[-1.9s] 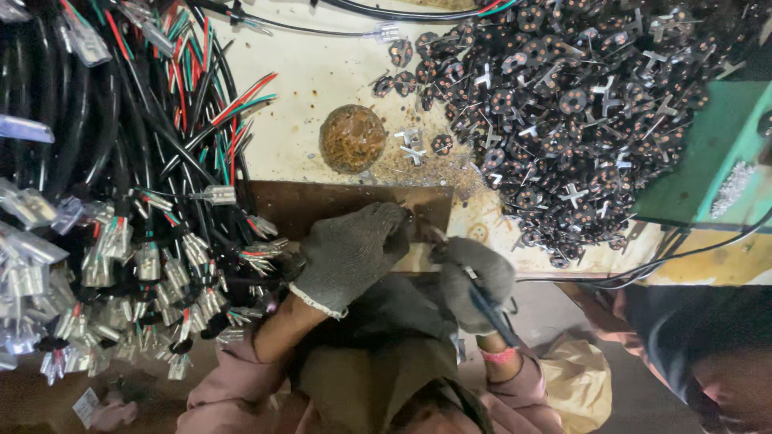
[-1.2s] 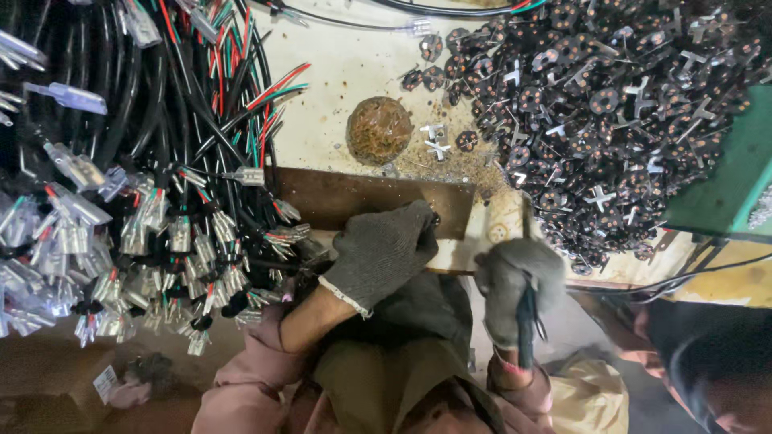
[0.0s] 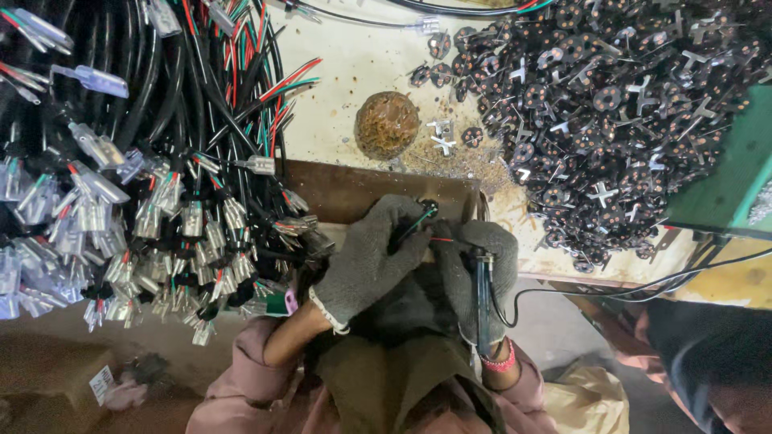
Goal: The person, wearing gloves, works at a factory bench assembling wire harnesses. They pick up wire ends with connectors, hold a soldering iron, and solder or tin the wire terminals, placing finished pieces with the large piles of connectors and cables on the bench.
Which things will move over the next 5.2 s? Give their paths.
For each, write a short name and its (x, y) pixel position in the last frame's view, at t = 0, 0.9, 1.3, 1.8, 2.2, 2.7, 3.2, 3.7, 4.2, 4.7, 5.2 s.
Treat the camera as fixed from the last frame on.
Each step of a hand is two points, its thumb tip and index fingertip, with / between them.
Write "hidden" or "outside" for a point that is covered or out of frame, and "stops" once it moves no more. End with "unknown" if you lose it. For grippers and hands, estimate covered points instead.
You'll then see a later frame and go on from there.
blue-handled soldering iron: (484, 283) (496, 271) (501, 273) (501, 279) (469, 275) (475, 278) (473, 269) (481, 269) (470, 302) (479, 298) (479, 296)
black cable with round contact disc: (416, 224) (424, 216) (433, 218) (332, 101) (426, 228) (432, 221) stops
left hand: (420, 233)/(415, 218) (425, 236)/(422, 222) (432, 236)/(430, 223) (355, 125)/(348, 122) (419, 249)/(417, 237) (420, 236)/(420, 220) (424, 243)/(421, 221) (426, 243)/(424, 214) (428, 245)/(424, 221) stops
right hand: (439, 250)/(464, 233) (468, 234)/(477, 216) (451, 240)/(500, 224) (467, 236)/(505, 235) (439, 248)/(460, 228) (441, 243)/(462, 226) (435, 239)/(456, 217) (449, 250)/(467, 227) (443, 276)/(456, 262) (453, 269)/(462, 263) (451, 266)/(459, 261)

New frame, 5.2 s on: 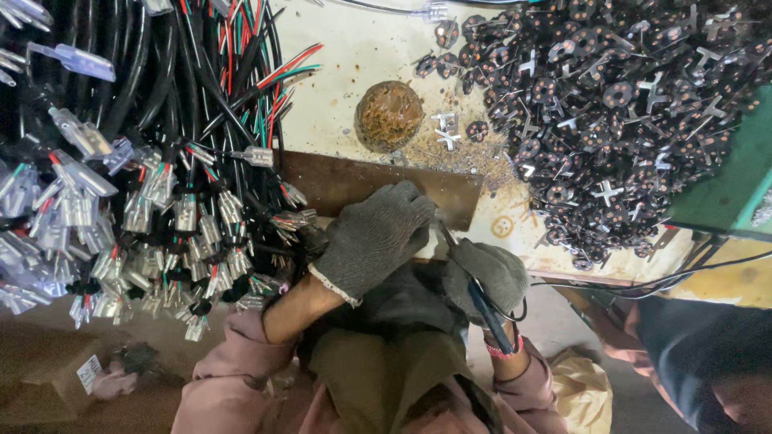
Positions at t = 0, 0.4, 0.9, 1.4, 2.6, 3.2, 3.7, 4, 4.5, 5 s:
blue-handled soldering iron: (476, 292) (465, 292) (474, 290) (475, 295) (488, 259) (507, 292) (463, 258) (512, 262) stops
black cable with round contact disc: (434, 215) (435, 216) (435, 216) (436, 220) (412, 206) (422, 210) (437, 217) (404, 262) hidden hidden
left hand: (424, 235)/(427, 218) (426, 241)/(428, 218) (426, 236)/(427, 215) (429, 241)/(427, 222) (401, 218)/(402, 210) (413, 218)/(410, 216) (418, 236)/(421, 217) (361, 285)/(370, 259) (447, 294)/(460, 282) (153, 153)/(142, 126)
right hand: (449, 261)/(458, 256) (443, 272)/(453, 259) (445, 261)/(456, 253) (446, 268)/(456, 256) (469, 227)/(471, 200) (475, 232)/(492, 216) (456, 228)/(471, 214) (497, 224)/(529, 211) (497, 215)/(525, 209) (493, 214)/(514, 210)

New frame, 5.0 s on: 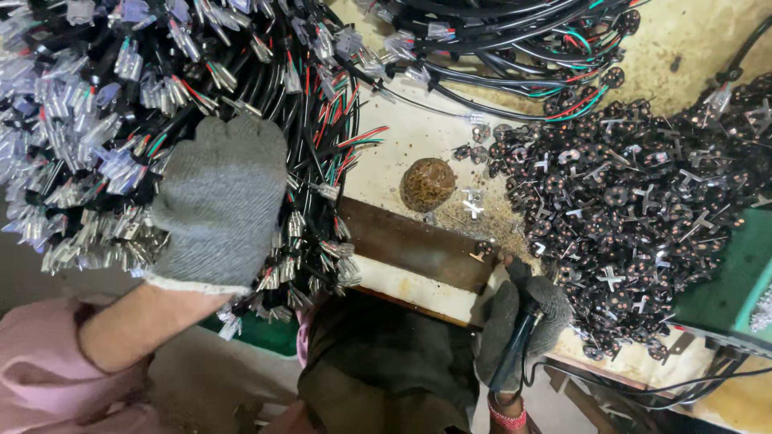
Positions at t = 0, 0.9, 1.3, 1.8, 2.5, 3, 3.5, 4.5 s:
blue-handled soldering iron: (521, 332) (534, 360) (501, 363) (510, 362) (501, 363) (519, 362) (517, 363) (496, 339)
black cable with red and green wires: (235, 121) (450, 287) (452, 315) (444, 306) (441, 307) (447, 320) (446, 316) (423, 203)
black contact disc with metal tab: (481, 251) (481, 251) (481, 251) (481, 251) (481, 251) (481, 251) (481, 251) (469, 269)
left hand: (260, 183)/(260, 164) (406, 328)/(416, 298) (430, 330)/(437, 311) (434, 315)/(435, 302) (432, 314)/(436, 303) (442, 327)/(444, 316) (442, 321)/(442, 309) (420, 211)/(414, 211)
right hand: (509, 289)/(529, 287) (521, 325)/(504, 315) (513, 328)/(505, 314) (465, 327)/(507, 315) (458, 334)/(487, 316) (468, 326)/(513, 309) (475, 328)/(509, 311) (468, 292)/(500, 290)

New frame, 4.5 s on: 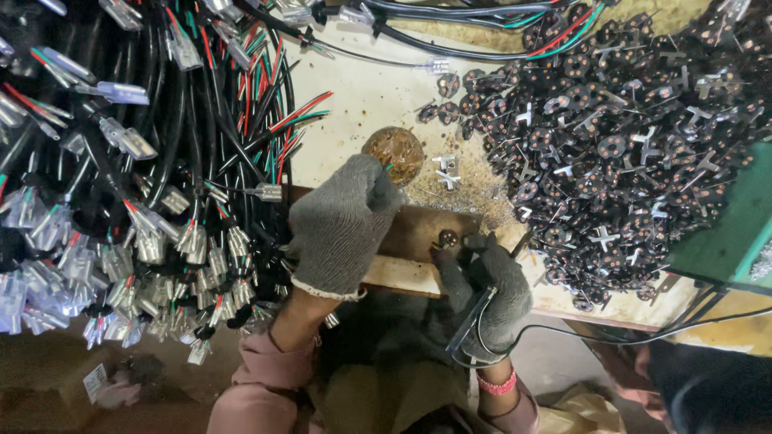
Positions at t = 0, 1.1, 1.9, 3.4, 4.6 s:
blue-handled soldering iron: (482, 304) (492, 323) (480, 322) (484, 320) (480, 326)
black cable with red and green wires: (386, 172) (428, 245) (432, 248) stops
left hand: (385, 182)/(377, 185) (423, 262)/(422, 251) (429, 265)/(425, 251) (432, 261)/(430, 246) (434, 271)/(428, 258)
right hand: (449, 257)/(483, 253) (490, 300)/(483, 284) (465, 310)/(470, 290) (458, 302)/(471, 283) (454, 301)/(466, 290)

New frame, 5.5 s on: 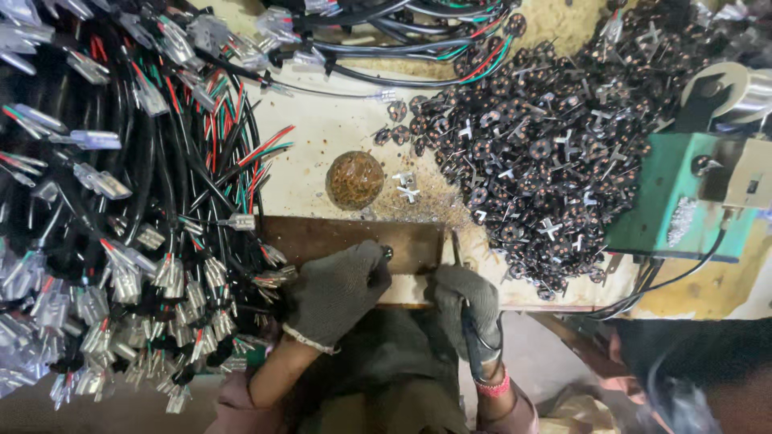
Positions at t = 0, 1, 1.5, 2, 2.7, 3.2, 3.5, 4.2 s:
blue-handled soldering iron: (467, 316) (462, 311) (460, 326) (462, 309) (449, 297) (456, 313) (462, 311) (467, 314)
black cable with red and green wires: (382, 254) (388, 253) (391, 263) (390, 257) (404, 264) (395, 278) (398, 275) (408, 280)
black contact disc with metal tab: (386, 252) (392, 251) (395, 261) (394, 255) (400, 260) (405, 263) (402, 262) (409, 268)
left hand: (381, 264)/(377, 260) (385, 262)/(378, 263) (393, 284)/(386, 273) (389, 269)/(383, 264) (400, 286)/(392, 263) (393, 288)/(387, 267) (391, 290)/(390, 278) (403, 293)/(407, 284)
right hand: (442, 289)/(448, 275) (438, 281)/(440, 271) (437, 299)/(440, 290) (435, 286)/(442, 269) (421, 268)/(436, 251) (409, 290)/(423, 274) (412, 296)/(432, 274) (427, 298)/(455, 270)

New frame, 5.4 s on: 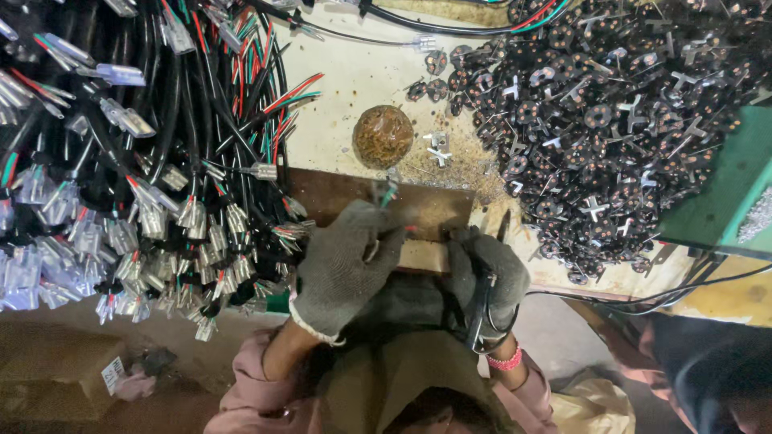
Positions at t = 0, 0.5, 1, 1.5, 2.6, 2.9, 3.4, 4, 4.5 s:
blue-handled soldering iron: (486, 289) (468, 278) (472, 276) (471, 275) (478, 299) (475, 303) (476, 296) (480, 304) (474, 301)
black cable with red and green wires: (380, 217) (425, 253) (429, 232) stops
black contact disc with metal tab: (386, 192) (434, 232) stops
left hand: (395, 231)/(390, 221) (425, 276)/(422, 255) (421, 244)/(420, 227) (420, 243)/(421, 227) (426, 238)/(421, 230) (427, 245)/(426, 230) (428, 246)/(429, 232) stops
right hand: (453, 245)/(470, 243) (441, 254)/(460, 236) (444, 240)/(461, 230) (436, 245)/(457, 228) (454, 280)/(461, 269) (451, 285)/(458, 271) (451, 277)/(458, 263) stops

